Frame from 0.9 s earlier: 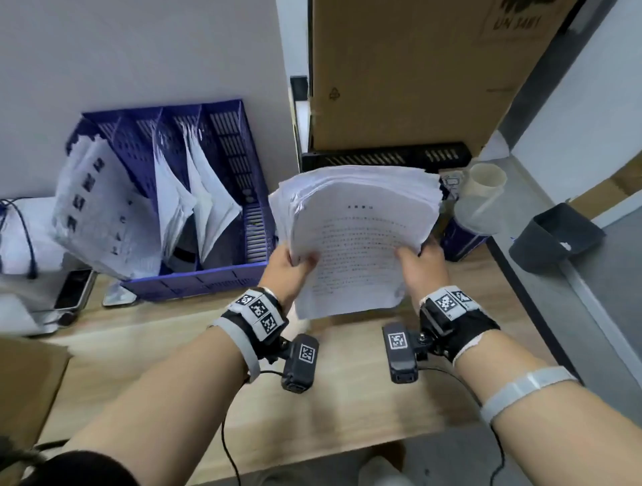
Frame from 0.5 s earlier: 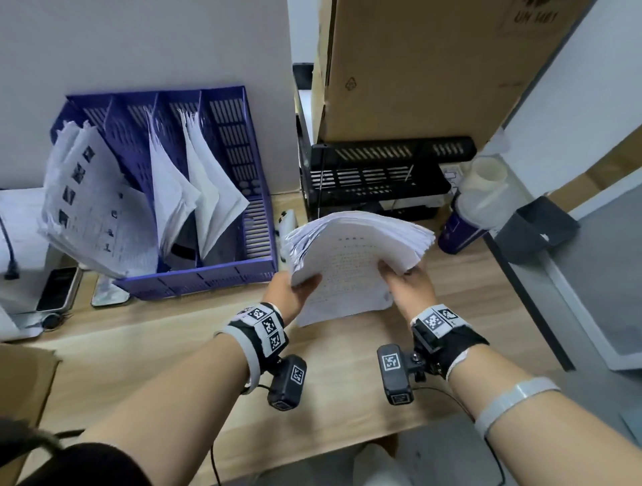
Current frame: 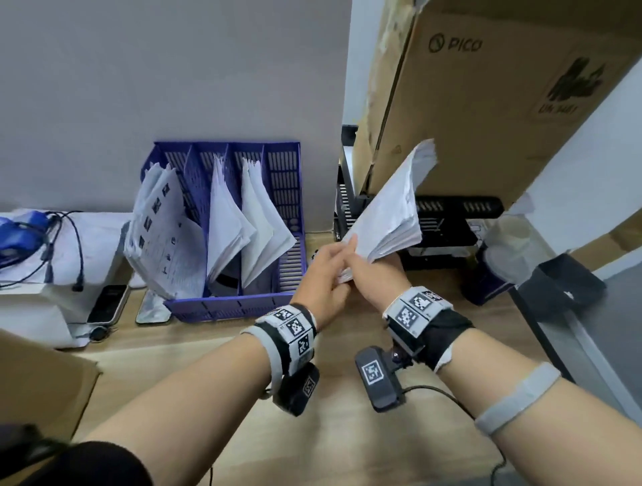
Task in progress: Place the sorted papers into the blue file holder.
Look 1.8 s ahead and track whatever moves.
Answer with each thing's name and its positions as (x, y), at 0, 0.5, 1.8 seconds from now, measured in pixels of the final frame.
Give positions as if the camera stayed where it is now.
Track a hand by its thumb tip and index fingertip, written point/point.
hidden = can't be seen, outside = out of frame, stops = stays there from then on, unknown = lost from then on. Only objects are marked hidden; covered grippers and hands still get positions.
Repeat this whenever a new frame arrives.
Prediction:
thick stack of printed white papers: (391, 215) (311, 224) (281, 198)
thin bundle of white papers: (263, 225) (239, 207) (261, 214)
left hand: (349, 281)/(356, 243) (268, 256)/(257, 223) (296, 270)/(285, 243)
right hand: (344, 247)/(343, 254) (319, 248)/(315, 240) (279, 224)/(282, 233)

